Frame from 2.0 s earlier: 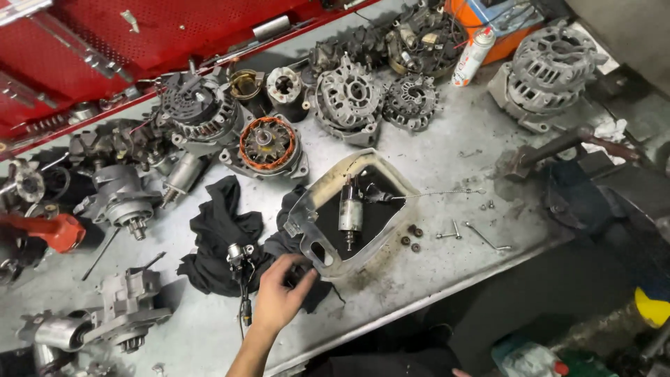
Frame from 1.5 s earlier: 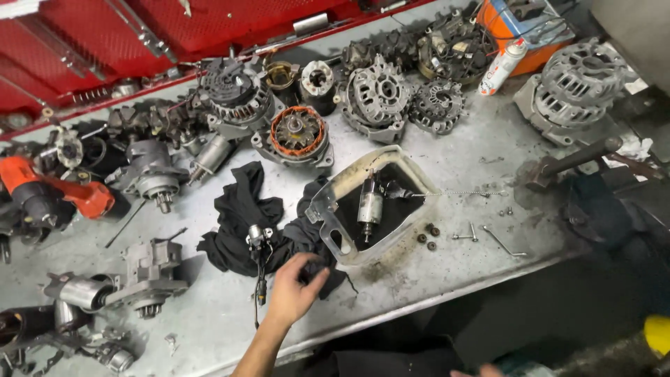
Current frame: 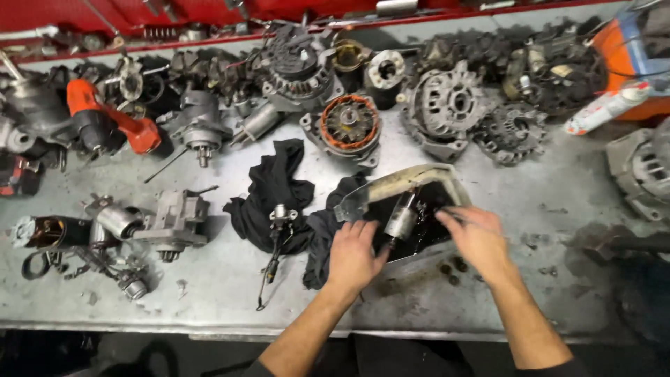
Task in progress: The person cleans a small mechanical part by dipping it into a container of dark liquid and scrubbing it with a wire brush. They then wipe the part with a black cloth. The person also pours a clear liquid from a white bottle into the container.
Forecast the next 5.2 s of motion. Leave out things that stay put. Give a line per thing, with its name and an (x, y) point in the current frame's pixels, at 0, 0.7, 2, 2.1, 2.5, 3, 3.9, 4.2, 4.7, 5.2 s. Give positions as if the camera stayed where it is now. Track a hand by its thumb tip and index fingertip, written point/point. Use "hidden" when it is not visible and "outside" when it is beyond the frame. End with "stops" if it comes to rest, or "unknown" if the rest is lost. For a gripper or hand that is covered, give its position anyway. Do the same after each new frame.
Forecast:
cylindrical metal motor armature: (400, 221) (400, 221) (414, 219) (410, 220) (386, 219) (373, 207) (395, 219) (392, 224) (387, 227) (384, 224)
brush with twisted wire handle: (461, 219) (440, 200) (445, 221) (449, 225) (446, 216) (415, 226) (469, 225) (474, 233) (457, 252) (452, 224)
left hand: (386, 248)/(375, 224) (348, 221)/(333, 200) (438, 188)/(431, 179) (425, 177)/(421, 172) (399, 182)/(384, 177) (374, 177)/(358, 176) (397, 210)/(398, 197) (390, 213)/(389, 201) (378, 210)/(374, 199) (378, 214)/(377, 203)
right hand: (440, 215)/(447, 211) (436, 202)/(441, 195) (433, 220)/(435, 209) (435, 224)/(438, 212) (435, 219)/(437, 210) (392, 223)/(392, 215) (434, 217)/(439, 206) (423, 216)/(425, 208) (416, 237)/(420, 230) (413, 219)/(415, 210)

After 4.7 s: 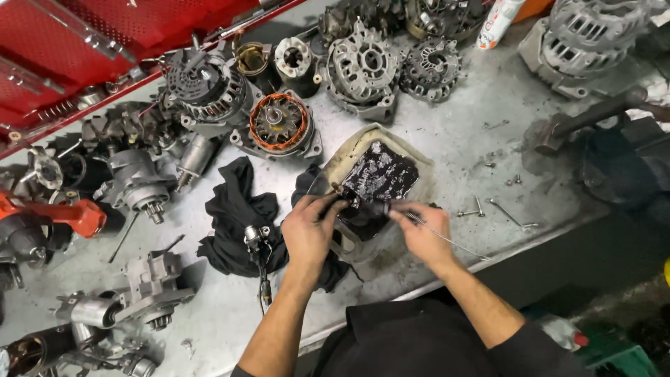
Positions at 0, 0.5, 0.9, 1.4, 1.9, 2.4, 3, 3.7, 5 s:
brush with twisted wire handle: (429, 228) (414, 202) (408, 207) (408, 218) (419, 221) (391, 182) (416, 213) (408, 194) (410, 232)
left hand: (343, 203)/(336, 193) (345, 208)/(340, 197) (341, 217)/(337, 204) (331, 209)/(324, 197) (337, 199)/(321, 185) (339, 213)/(335, 199) (337, 214)/(334, 203) (333, 215)/(334, 202) (328, 196)/(318, 187)
right hand: (393, 213)/(395, 204) (384, 197)/(384, 187) (377, 208)/(376, 201) (377, 213)/(377, 205) (382, 212)/(380, 203) (374, 184)/(373, 178) (382, 207)/(380, 199) (380, 197)/(380, 191) (371, 216)/(370, 208)

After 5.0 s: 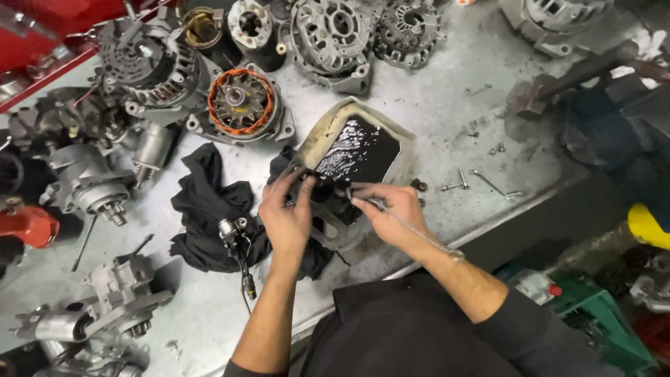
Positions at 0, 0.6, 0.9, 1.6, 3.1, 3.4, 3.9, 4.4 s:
brush with twisted wire handle: (400, 220) (379, 190) (403, 215) (405, 223) (398, 200) (400, 191) (384, 192) (394, 190)
left hand: (310, 179)/(299, 168) (318, 182)/(304, 178) (311, 175)/(296, 174) (296, 177)/(281, 183) (281, 185)/(277, 197) (281, 181)/(276, 193) (284, 180)/(280, 189) (283, 179)/(279, 187)
right hand: (358, 201)/(358, 192) (365, 185)/(364, 180) (358, 196)/(357, 188) (367, 201)/(367, 195) (367, 184)/(367, 178) (367, 180)/(366, 172) (343, 183)/(345, 175) (357, 181)/(358, 175)

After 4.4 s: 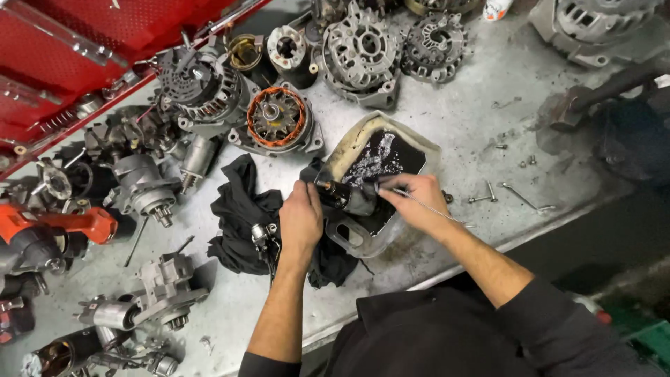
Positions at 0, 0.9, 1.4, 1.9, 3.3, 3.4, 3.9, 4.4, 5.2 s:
cylindrical metal motor armature: (356, 201) (359, 200) (362, 205) (364, 200) (367, 203) (370, 202) (366, 203) (367, 204) (377, 201)
brush with twisted wire handle: (417, 202) (401, 219) (420, 232) (428, 217) (419, 216) (428, 215) (419, 231) (418, 209) (449, 216)
left hand: (312, 185)/(307, 192) (321, 179)/(313, 190) (321, 182)/(313, 194) (322, 180)/(315, 194) (323, 182)/(317, 197) (325, 184)/(319, 196) (326, 181)/(321, 195) (346, 182)/(330, 186) (364, 178)/(351, 179)
right hand: (382, 191)/(382, 186) (377, 211)/(375, 203) (390, 211)/(390, 203) (400, 199)/(401, 191) (405, 210)/(401, 205) (400, 200)/(402, 195) (385, 212)/(385, 206) (414, 198)/(409, 189) (415, 191)/(418, 182)

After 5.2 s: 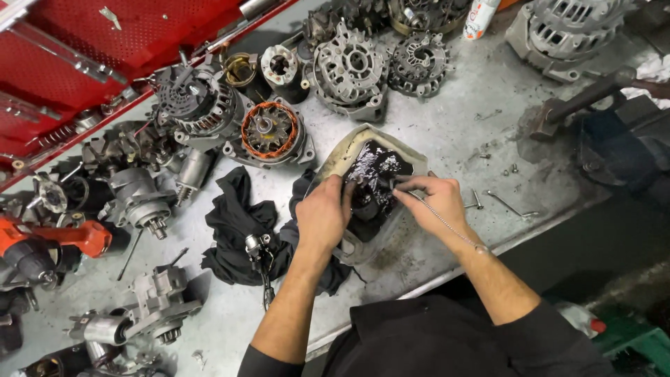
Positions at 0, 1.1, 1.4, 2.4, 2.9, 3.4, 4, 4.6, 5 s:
cylindrical metal motor armature: (364, 203) (357, 193) (366, 185) (370, 185) (363, 195) (372, 198) (366, 206) stops
brush with twisted wire handle: (432, 213) (406, 192) (411, 191) (410, 210) (393, 201) (402, 195) (431, 201) (385, 232) (351, 244)
left hand: (350, 183)/(338, 186) (317, 219)/(314, 209) (331, 211)/(322, 207) (339, 210)/(327, 209) (341, 217)/(333, 211) (340, 219)/(333, 214) (316, 224)/(307, 214) (240, 271)/(226, 270) (248, 270)/(226, 274)
right hand: (398, 192)/(400, 184) (396, 185)/(396, 178) (398, 182)/(398, 175) (375, 198)/(378, 190) (376, 197)/(376, 189) (385, 190)/(387, 182) (412, 188)/(413, 180) (395, 205)/(389, 193) (346, 272)/(344, 260)

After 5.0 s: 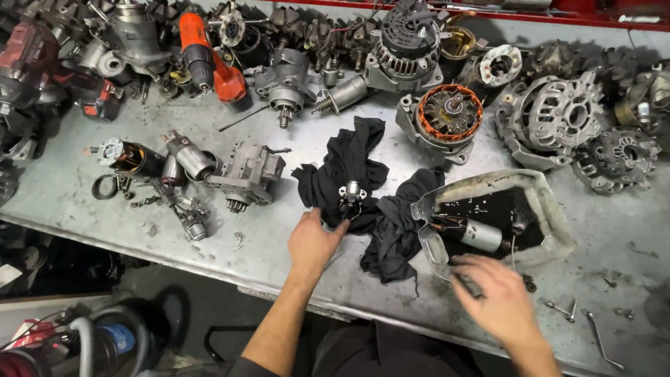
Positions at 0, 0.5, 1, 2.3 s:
small metal brush holder with cable: (352, 196) (358, 190) (344, 200) (315, 232)
left hand: (347, 225)/(322, 216) (361, 214)/(334, 187) (327, 222)/(318, 224) (291, 263)/(294, 261)
right hand: (455, 278)/(459, 267) (419, 302)/(422, 292) (428, 308)/(431, 297) (386, 201)/(391, 188)

